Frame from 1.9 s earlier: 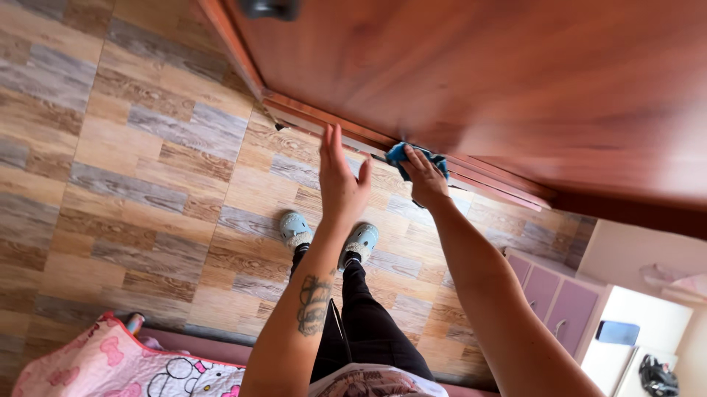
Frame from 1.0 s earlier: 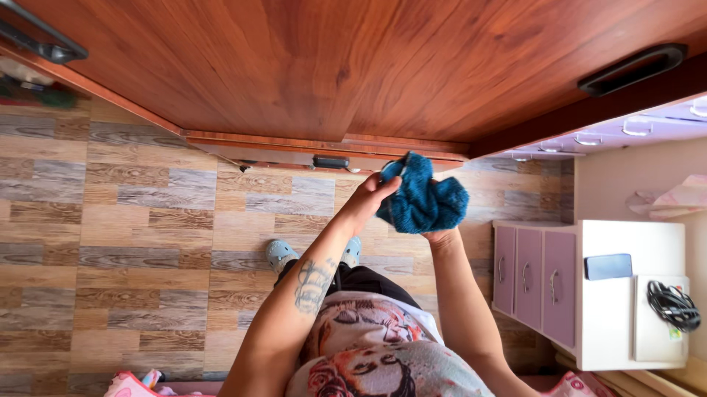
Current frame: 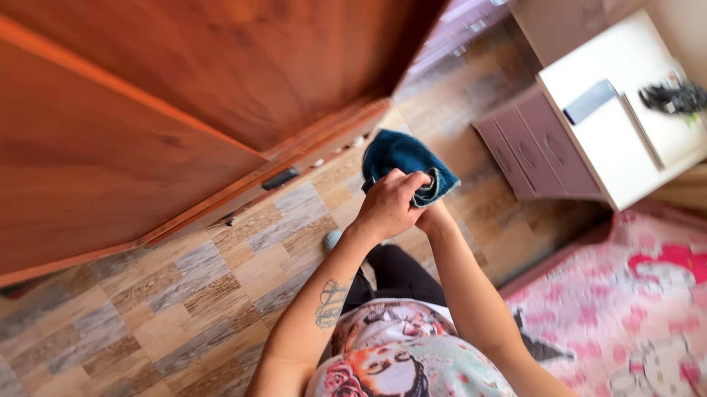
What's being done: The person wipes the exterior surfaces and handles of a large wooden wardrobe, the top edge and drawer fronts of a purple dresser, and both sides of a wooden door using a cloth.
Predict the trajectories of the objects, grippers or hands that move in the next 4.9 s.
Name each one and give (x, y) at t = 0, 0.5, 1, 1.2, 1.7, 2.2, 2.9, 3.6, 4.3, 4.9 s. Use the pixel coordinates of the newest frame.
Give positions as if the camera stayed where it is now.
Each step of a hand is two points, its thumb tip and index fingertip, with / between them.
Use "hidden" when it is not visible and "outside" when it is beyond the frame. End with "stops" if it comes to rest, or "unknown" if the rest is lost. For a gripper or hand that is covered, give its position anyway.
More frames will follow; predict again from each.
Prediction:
teal cleaning cloth: (407, 163) (575, 140) (610, 51) outside outside outside outside outside outside outside
left hand: (427, 199)/(422, 180) (569, 154)/(554, 126) (642, 13)/(628, 10) outside outside outside outside outside outside outside
right hand: (403, 183)/(397, 178) (568, 122)/(565, 110) (643, 47)/(626, 44) (624, 6)/(598, 3) outside outside outside outside outside outside

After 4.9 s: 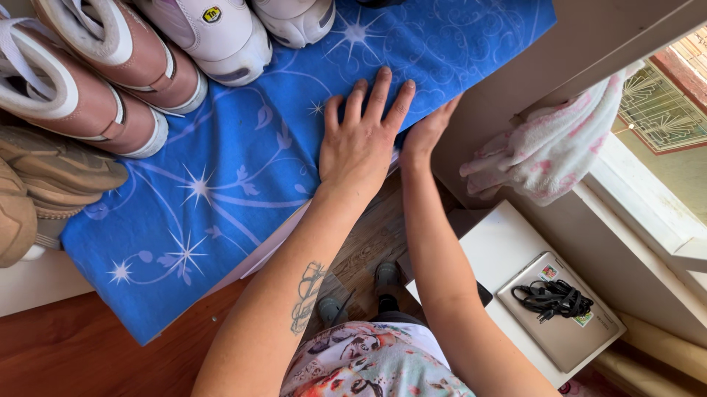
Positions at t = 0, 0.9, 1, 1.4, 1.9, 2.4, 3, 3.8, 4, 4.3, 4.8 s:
teal cleaning cloth: (402, 138) (404, 141) (394, 158) (400, 175) (303, 235) (312, 224) (298, 267) (406, 144) (411, 134) (410, 148) (416, 145)
left hand: (386, 128)/(407, 79) (388, 134)/(406, 80) (381, 131)/(406, 79) (380, 167)/(381, 141) (229, 302)/(178, 311) (219, 285)/(159, 308) (254, 314)/(230, 322) (328, 249)/(335, 233) (348, 230)/(355, 215) (374, 198)/(386, 180) (378, 182)/(387, 162)
right hand: (445, 92)/(459, 74) (370, 159)/(380, 146) (351, 181)/(360, 167) (408, 171)/(408, 151) (304, 240)/(308, 213) (307, 224)/(322, 208) (301, 272)/(309, 258) (377, 161)/(394, 143) (421, 127)/(422, 117) (413, 147)/(416, 135) (438, 119)/(431, 109)

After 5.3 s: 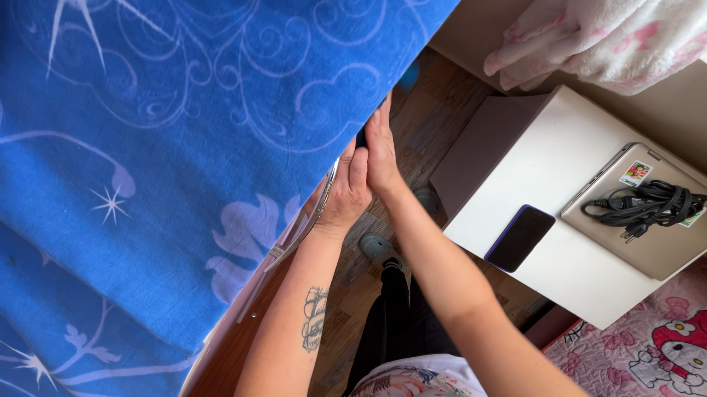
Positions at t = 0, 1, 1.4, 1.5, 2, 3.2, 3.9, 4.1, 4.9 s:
teal cleaning cloth: (407, 77) hidden hidden hidden (377, 102) (307, 250) (333, 168) (328, 193) (356, 164)
left hand: (361, 156)/(360, 142) (357, 162)/(362, 143) (353, 164)/(360, 152) (355, 167)/(359, 152) (355, 158)/(361, 148) (314, 255)/(312, 243) (328, 233)/(322, 217) (333, 220)/(330, 205) (351, 174)/(352, 158)
right hand: (377, 103)/(385, 68) (360, 125)/(355, 119) (392, 56)/(387, 54) (401, 27)/(395, 26) (392, 83)/(380, 79) (307, 254)/(308, 242) (339, 171)/(341, 154) (314, 220)/(306, 209) (326, 175)/(332, 167)

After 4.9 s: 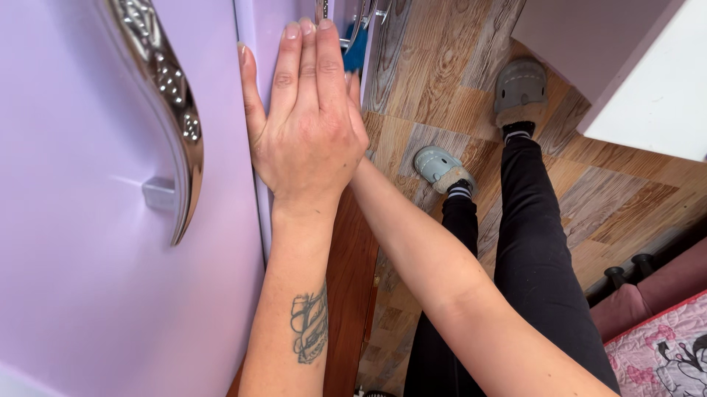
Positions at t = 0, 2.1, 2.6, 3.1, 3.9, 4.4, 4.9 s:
teal cleaning cloth: (355, 50) outside outside outside outside outside outside
left hand: (330, 76)/(318, 31) outside outside outside outside outside outside
right hand: (303, 98)/(311, 75) outside outside outside outside outside outside

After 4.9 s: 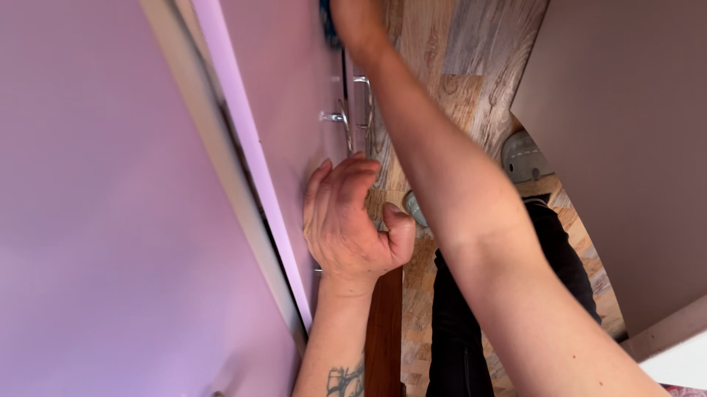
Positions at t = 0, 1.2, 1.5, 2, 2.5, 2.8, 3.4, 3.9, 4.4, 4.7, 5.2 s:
teal cleaning cloth: (329, 22) (361, 146) (366, 168) (385, 137) (382, 127) (376, 128) (397, 139) (377, 161) (374, 160) (383, 145) (372, 134)
purple drawer with metal handle: (351, 105) (351, 105) (351, 105) (351, 105) (349, 139) (351, 127) (362, 122) (363, 119) (365, 118) stops
left hand: (384, 203)/(367, 167) (409, 211)/(398, 184) (375, 196)/(349, 164) (377, 175)/(352, 156) (388, 157)/(352, 140) (389, 158)/(350, 140) (393, 142)/(357, 126) (387, 163)/(369, 146) (381, 166)/(370, 151) (381, 177)/(371, 161) (368, 156)/(341, 131)
right hand: outside (386, 215)/(384, 205) (368, 194)/(366, 175) (390, 129)/(391, 110) (379, 120)/(365, 101) (373, 121)/(363, 106) (397, 140)/(389, 115) (377, 172)/(372, 167) (381, 163)/(370, 171) (387, 150)/(382, 136) (371, 146)/(363, 132)

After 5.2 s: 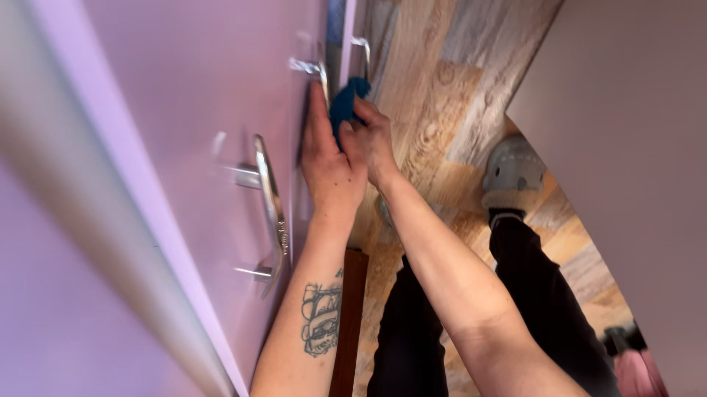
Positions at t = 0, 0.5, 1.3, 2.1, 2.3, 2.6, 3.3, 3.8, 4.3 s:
teal cleaning cloth: (348, 105) (369, 116) (352, 98) (349, 91) (357, 79) (351, 75) (351, 75) (357, 101) (348, 115)
purple drawer with metal handle: (348, 64) (348, 64) (338, 62) (336, 56) (342, 56) (338, 47) (336, 48) (338, 81) (335, 99)
left hand: (342, 123)/(309, 82) (372, 157)/(347, 132) (334, 150)/(342, 128) (335, 144)/(343, 125) (339, 140)/(343, 123) (343, 137)/(354, 125) (354, 158)/(329, 130) (350, 159)/(319, 132) (351, 174)/(321, 151)
right hand: (345, 120)/(338, 100) (376, 112)/(387, 91) (362, 82)/(359, 69) (352, 76)/(355, 65) (355, 73)/(362, 63) (354, 65)/(358, 57) (355, 70)/(363, 60) (360, 89)/(371, 69) (317, 120)/(366, 77)

